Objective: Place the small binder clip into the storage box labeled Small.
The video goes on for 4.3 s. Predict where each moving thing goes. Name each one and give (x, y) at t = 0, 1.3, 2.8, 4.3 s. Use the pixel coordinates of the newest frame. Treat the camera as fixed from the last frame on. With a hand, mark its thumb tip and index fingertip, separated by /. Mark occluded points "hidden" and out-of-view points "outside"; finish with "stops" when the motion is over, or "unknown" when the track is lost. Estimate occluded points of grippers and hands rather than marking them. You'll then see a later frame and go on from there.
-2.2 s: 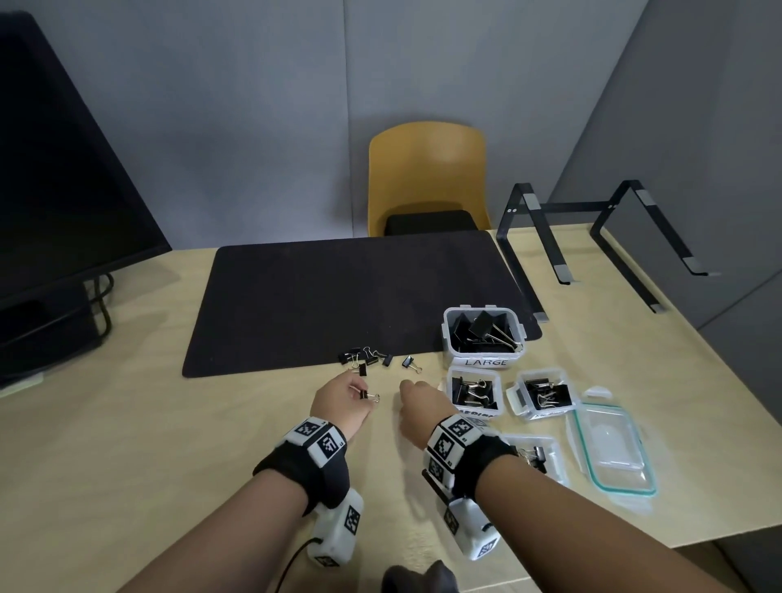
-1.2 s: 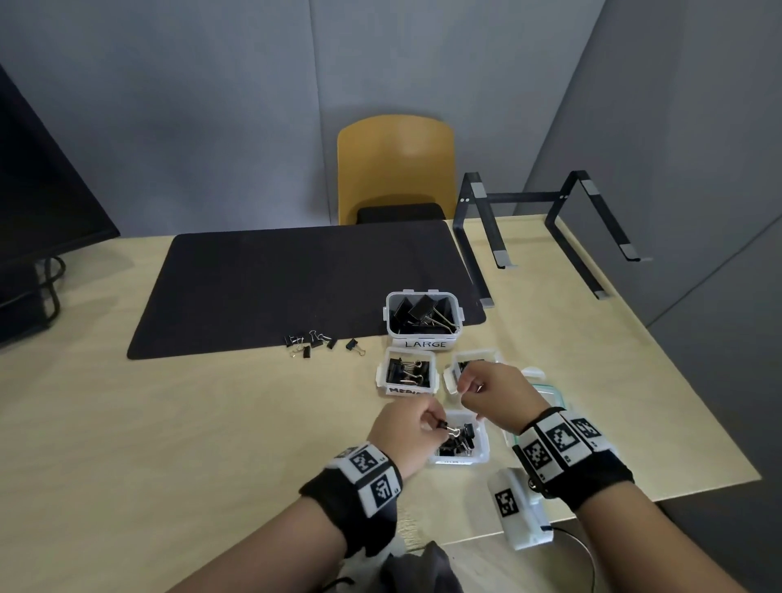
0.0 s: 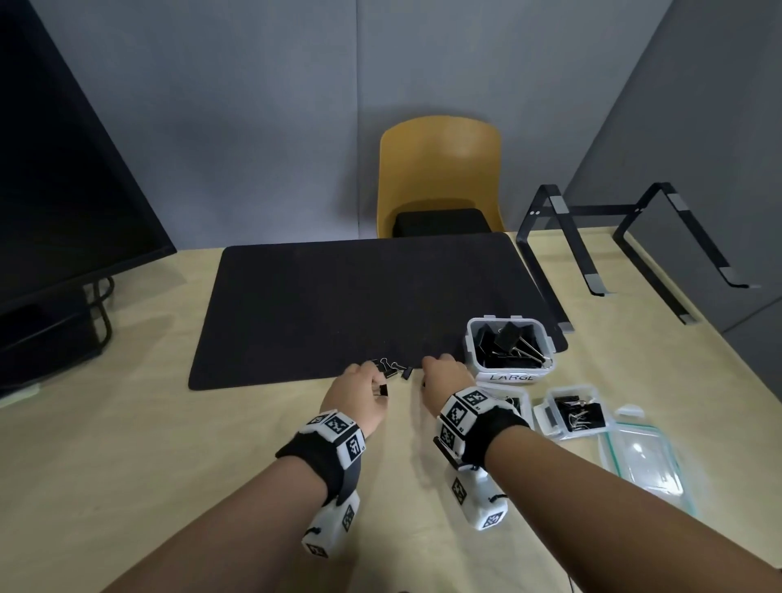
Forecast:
small black binder clip: (382, 390) (522, 452) hidden hidden
left hand: (381, 392)/(382, 380) (515, 460)/(526, 453) (361, 373)/(359, 364) (551, 461)/(543, 453)
right hand: (432, 378)/(428, 369) (566, 480)/(552, 462) (414, 375)/(409, 367) (569, 429)/(554, 424)

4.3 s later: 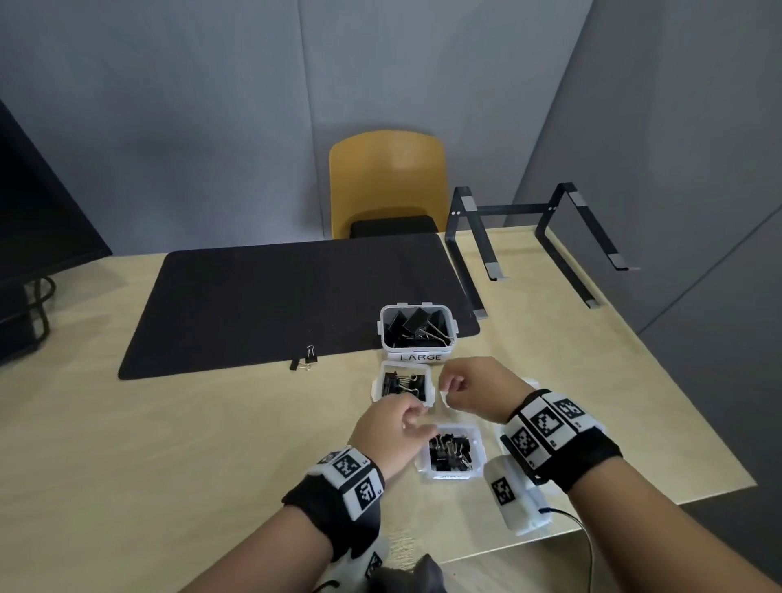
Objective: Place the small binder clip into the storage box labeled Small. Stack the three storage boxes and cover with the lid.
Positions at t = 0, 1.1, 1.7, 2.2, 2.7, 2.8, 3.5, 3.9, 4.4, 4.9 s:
small black binder clip: (296, 364) (275, 369) (284, 372) (373, 412) hidden hidden hidden hidden hidden hidden
small black binder clip: (310, 356) (310, 352) (328, 352) (445, 422) hidden hidden hidden hidden hidden hidden
clear box labeled Medium: (473, 384) (473, 384) (473, 384) (473, 384) (473, 384) (473, 384) (471, 388) (466, 388) (467, 369) (437, 372)
left hand: (434, 422)/(428, 416) (279, 371)/(279, 366) (292, 376)/(293, 371) (379, 414)/(384, 412) (439, 444)/(442, 439) (448, 451)/(450, 443) (381, 398)/(379, 366) (406, 413)/(388, 351) (404, 409)/(387, 361) (394, 383)/(387, 359)
right hand: (450, 393)/(439, 391) (305, 356)/(317, 351) (329, 359)/(330, 348) (444, 428)/(438, 421) (471, 460)/(469, 452) (474, 458)/(470, 450) (481, 392)/(469, 361) (478, 401)/(463, 356) (470, 384)/(463, 338) (439, 388)/(438, 342)

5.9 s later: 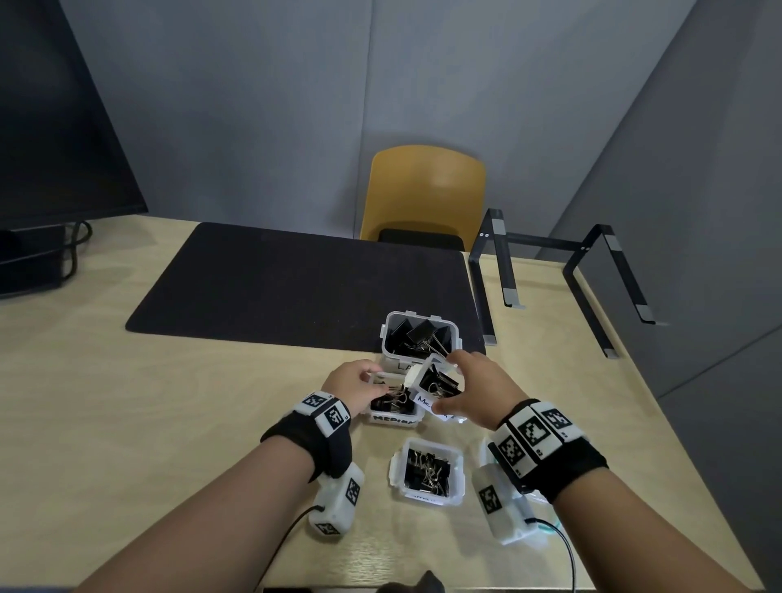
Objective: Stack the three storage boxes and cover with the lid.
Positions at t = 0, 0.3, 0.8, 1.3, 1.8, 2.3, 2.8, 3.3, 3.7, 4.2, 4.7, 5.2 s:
clear box labeled Medium: (436, 386) (436, 386) (409, 379) (393, 387) (394, 386) (394, 388) (395, 387) (393, 386) (424, 362) (450, 395) (450, 409) hidden
left hand: (388, 385)/(387, 371) (401, 394)/(387, 377) (385, 430)/(386, 380) (385, 428)/(384, 394) (385, 426)/(383, 394) (387, 425)/(382, 391) (387, 424)/(382, 390) (386, 424)/(381, 388) (378, 428)/(383, 377) (397, 395)/(398, 388) (397, 393)/(404, 386) (387, 391)/(396, 389)
right hand: (432, 404)/(444, 359) (430, 401)/(443, 357) (404, 398)/(410, 345) (386, 403)/(392, 356) (394, 405)/(388, 349) (396, 405)/(391, 352) (391, 408)/(387, 344) (395, 402)/(383, 345) (424, 378)/(429, 344) (447, 412)/(457, 366) (444, 423)/(458, 385) (410, 394)/(398, 376)

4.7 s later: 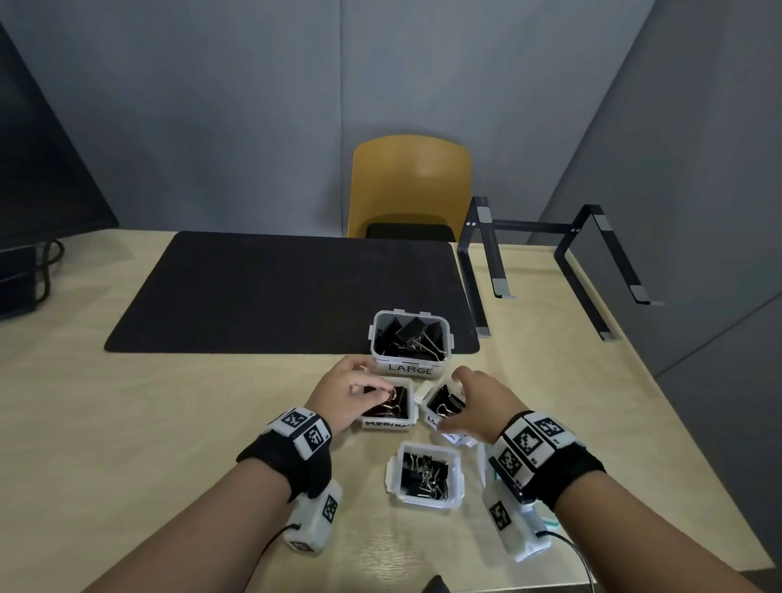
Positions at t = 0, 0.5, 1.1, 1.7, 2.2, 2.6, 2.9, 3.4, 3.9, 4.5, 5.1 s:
clear box labeled Medium: (446, 407) hidden hidden (446, 410) (453, 389) (408, 385) (389, 381) (380, 390) stops
left hand: (389, 396)/(396, 389) (379, 395)/(387, 392) (378, 391)/(385, 394) (372, 390)/(380, 387) (381, 430)/(370, 367) (376, 429)/(376, 379) (378, 426)/(375, 376) (378, 427)/(376, 382) (378, 429)/(372, 394) stops
right hand: (439, 424)/(452, 383) (401, 397)/(389, 379) (396, 400)/(388, 389) (437, 405)/(442, 381) (452, 408)/(462, 367) (413, 402)/(413, 351) (398, 399)/(388, 349) (391, 410)/(376, 362) (385, 408)/(379, 351) (390, 411)/(372, 359) (391, 414)/(375, 352)

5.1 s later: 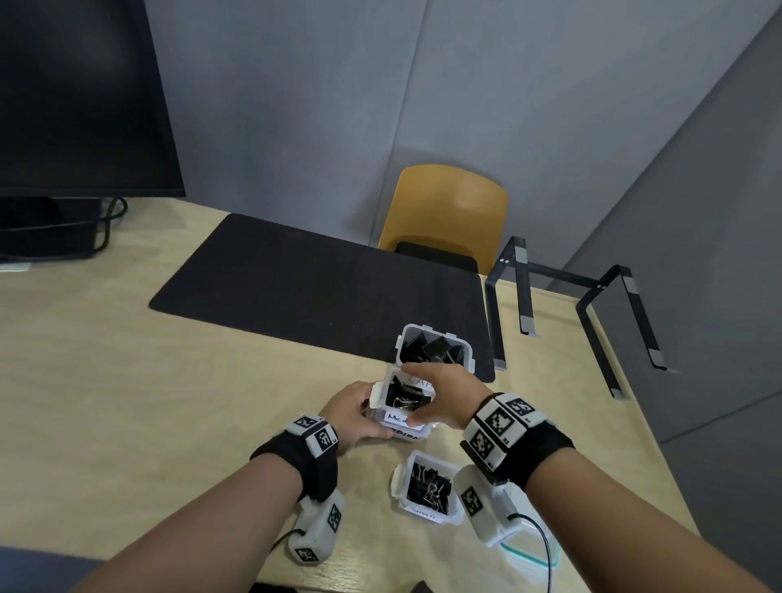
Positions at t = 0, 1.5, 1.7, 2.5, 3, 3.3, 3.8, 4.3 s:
clear box labeled Medium: (404, 397) (406, 400) (410, 399) (427, 406) (426, 407) (425, 408) (423, 406) (418, 405)
left hand: (394, 435)/(394, 397) (391, 372)/(385, 370) (377, 372)/(373, 351) (411, 424)/(426, 372) stops
right hand: (410, 420)/(403, 360) (410, 419)/(403, 361) (412, 423)/(413, 356) (433, 428)/(436, 409) (436, 386)/(420, 392) (432, 398)/(424, 405) (435, 410)/(437, 408) (437, 422)/(441, 400)

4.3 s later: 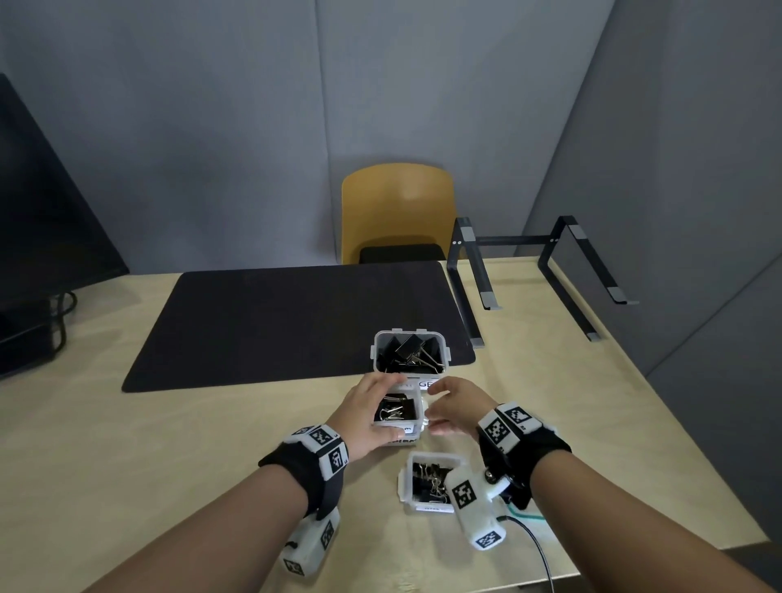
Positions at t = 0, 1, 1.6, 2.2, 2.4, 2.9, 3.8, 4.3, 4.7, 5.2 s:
clear box labeled Small: (431, 483) (431, 483) (431, 483) (430, 476) (427, 448) (394, 388) (393, 376) (425, 371) (432, 366) (431, 363)
left hand: (402, 427)/(403, 374) (379, 424)/(384, 393) (381, 424)/(383, 398) (379, 423)/(383, 389) (380, 423)/(382, 383) (380, 425)/(373, 378) (383, 422)/(374, 376) (384, 394)/(385, 388) (381, 388)/(381, 394) (388, 398)/(386, 400)
right hand: (425, 418)/(425, 395) (412, 402)/(407, 397) (412, 402)/(412, 386) (438, 504)/(425, 445) (435, 474)/(417, 418) (399, 416)/(390, 357) (398, 404)/(389, 353) (419, 398)/(428, 351) (423, 392)/(435, 351) (421, 391)/(434, 347)

